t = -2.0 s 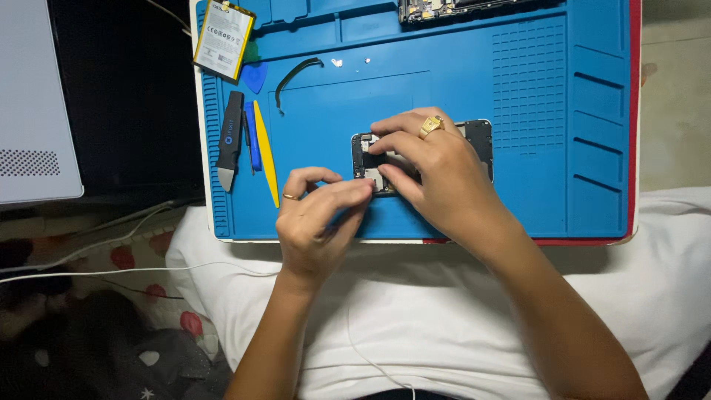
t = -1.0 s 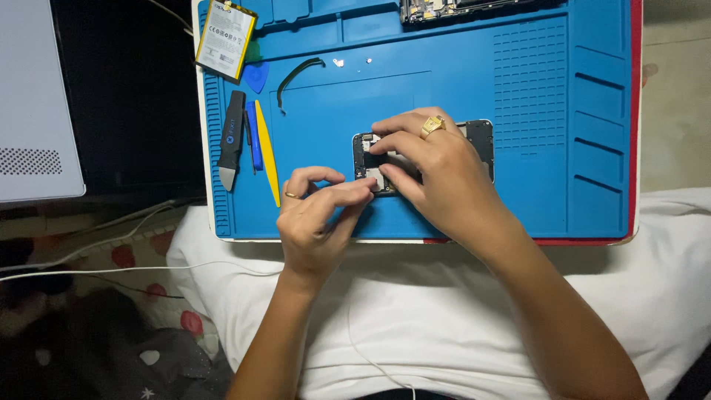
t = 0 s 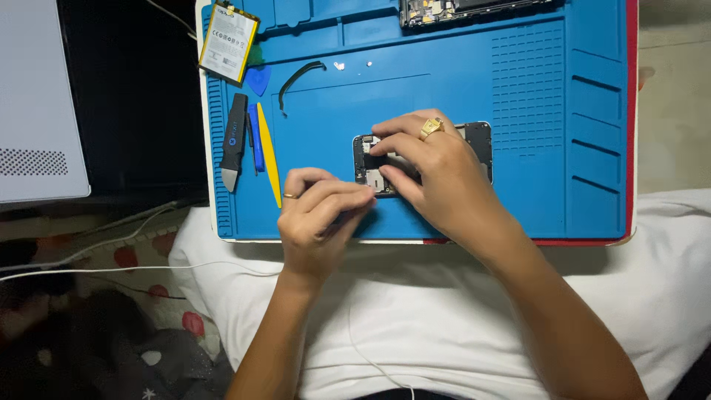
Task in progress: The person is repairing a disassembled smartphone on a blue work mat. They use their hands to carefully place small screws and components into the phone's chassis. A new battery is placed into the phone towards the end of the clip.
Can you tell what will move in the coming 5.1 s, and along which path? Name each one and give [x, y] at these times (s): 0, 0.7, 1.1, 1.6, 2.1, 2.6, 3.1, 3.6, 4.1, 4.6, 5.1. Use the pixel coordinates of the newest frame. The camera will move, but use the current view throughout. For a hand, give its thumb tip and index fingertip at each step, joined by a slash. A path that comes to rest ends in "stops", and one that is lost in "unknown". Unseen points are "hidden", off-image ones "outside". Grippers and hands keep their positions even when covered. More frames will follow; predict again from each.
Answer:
left hand: [372, 196]/[369, 196] [364, 189]/[359, 176] [440, 187]/[440, 187] [491, 171]/[492, 179] [485, 171]/[482, 182] [359, 57]/[357, 48] [355, 55]/[356, 51] [321, 122]/[332, 120] [313, 131]/[309, 126] [319, 126]/[317, 126] [329, 141]/[324, 138]
right hand: [385, 166]/[375, 152] [380, 171]/[373, 154] [504, 99]/[489, 91] [517, 80]/[499, 77] [515, 82]/[494, 80] [512, 82]/[493, 80] [509, 82]/[493, 82] [502, 84]/[486, 82] stops

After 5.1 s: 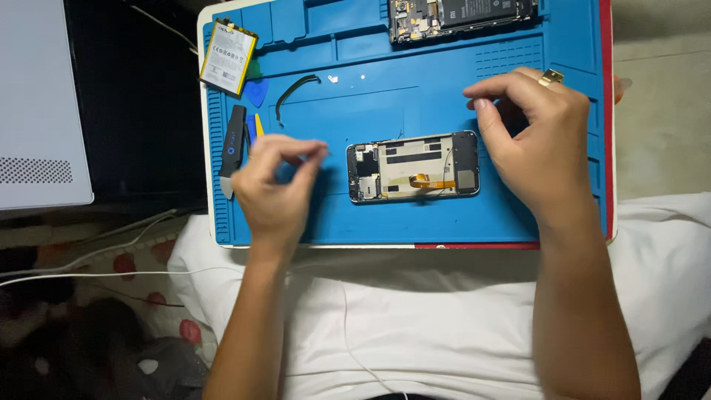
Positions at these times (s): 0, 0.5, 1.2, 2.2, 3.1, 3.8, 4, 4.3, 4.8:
left hand: [324, 148]/[319, 146] [342, 177]/[337, 175] [342, 175]/[338, 177] [334, 172]/[331, 174] [340, 173]/[335, 171] [340, 173]/[334, 171] [342, 173]/[337, 171] [340, 172]/[333, 171] [317, 169]/[313, 170]
right hand: [481, 96]/[466, 95] [480, 99]/[464, 97] [478, 98]/[465, 98] [416, 144]/[413, 128] [373, 148]/[356, 151] [368, 154]/[356, 156] [368, 153]/[357, 155] [367, 153]/[356, 155] [348, 180]/[337, 173]

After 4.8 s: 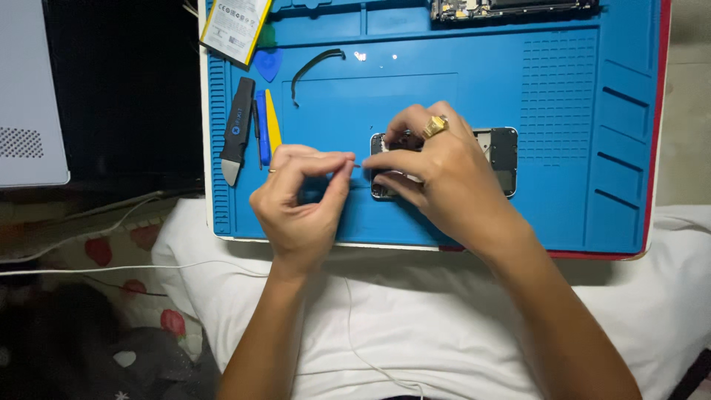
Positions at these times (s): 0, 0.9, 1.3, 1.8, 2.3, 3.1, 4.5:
tiny dark strip-shaped phone component: [358, 166] [328, 176] [346, 157] [369, 177] [361, 188] [384, 200] [393, 189]
left hand: [348, 160]/[344, 162] [321, 169]/[311, 171] [340, 149]/[325, 148] [368, 180]/[355, 179] [354, 192]/[342, 194] [372, 213]/[372, 206] [394, 199]/[372, 193]
right hand: [375, 173]/[365, 165] [348, 161]/[363, 169] [429, 161]/[432, 173] [423, 169]/[425, 189] [409, 168]/[406, 186] [413, 174]/[402, 210] [404, 168]/[391, 197]

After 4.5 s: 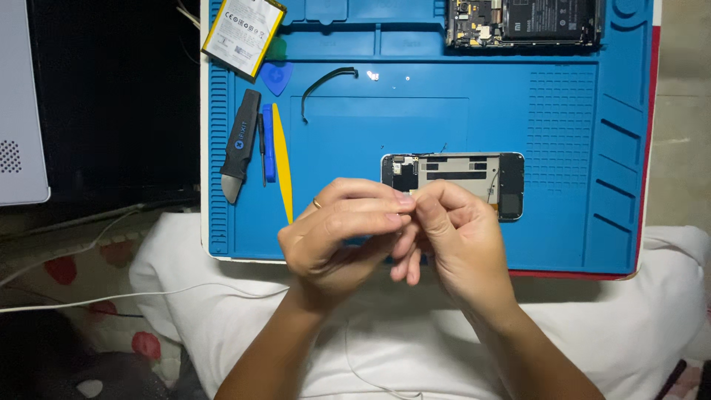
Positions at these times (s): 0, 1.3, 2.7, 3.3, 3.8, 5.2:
tiny dark strip-shaped phone component: [412, 213] [392, 179] [361, 174] [337, 167] [359, 172] [385, 174]
left hand: [417, 225]/[399, 220] [388, 184]/[385, 169] [354, 167]/[342, 152] [334, 164]/[331, 164] [356, 171]/[353, 171] [382, 172]/[378, 175]
right hand: [421, 192]/[404, 219] [503, 142]/[493, 143] [402, 166]/[408, 167] [356, 188]/[378, 169] [515, 173]/[513, 164] [415, 226]/[430, 162]

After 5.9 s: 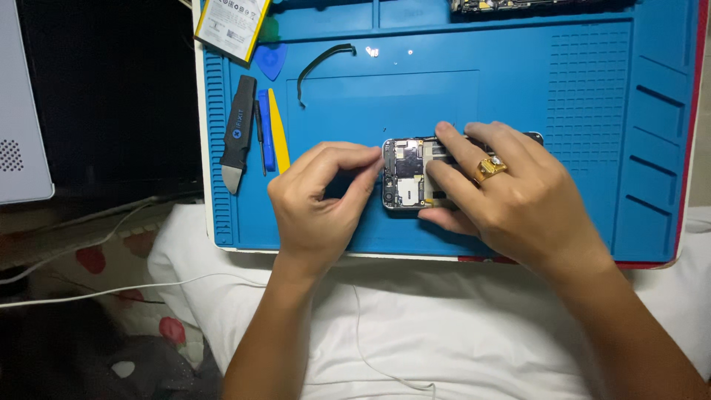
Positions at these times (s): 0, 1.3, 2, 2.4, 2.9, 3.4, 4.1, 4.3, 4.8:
tiny dark strip-shaped phone component: [383, 157] [359, 174] [372, 203] [387, 209] [393, 210] [391, 205] [387, 201] hidden hidden
left hand: [377, 156]/[375, 159] [356, 171]/[347, 173] [369, 201]/[357, 195] [384, 212]/[372, 206] [390, 214]/[379, 208] [389, 217]/[380, 211] [392, 212]/[378, 208] [385, 202]/[375, 199] [381, 179]/[380, 181]
right hand: [414, 210]/[440, 166] [466, 166]/[465, 189] [390, 209]/[409, 205] [381, 218]/[403, 214] [388, 212]/[404, 212] [386, 209]/[402, 211] [380, 196]/[397, 199] [371, 205]/[387, 189] [414, 182]/[383, 177]

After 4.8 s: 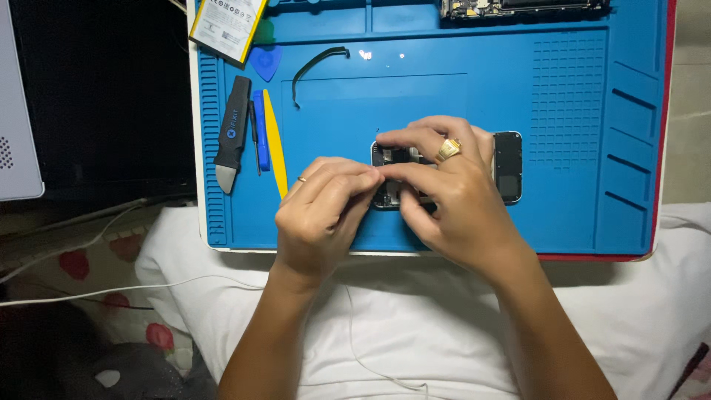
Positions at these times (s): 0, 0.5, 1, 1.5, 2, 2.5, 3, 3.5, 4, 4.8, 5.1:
tiny dark strip-shaped phone component: hidden hidden hidden [337, 216] [330, 214] [408, 215] [405, 211] hidden hidden hidden hidden
left hand: [375, 178]/[374, 180] [378, 181]/[376, 181] [381, 175]/[387, 174] [390, 177]/[390, 175] [384, 175]/[384, 175] [390, 178]/[395, 181] [390, 204]/[411, 218] [350, 179]/[368, 164] [375, 175]/[373, 178] [379, 177]/[381, 174] [377, 180]/[380, 173]
right hand: [406, 181]/[376, 176] [404, 180]/[377, 175] [437, 158]/[423, 145] [432, 156]/[421, 138] stops

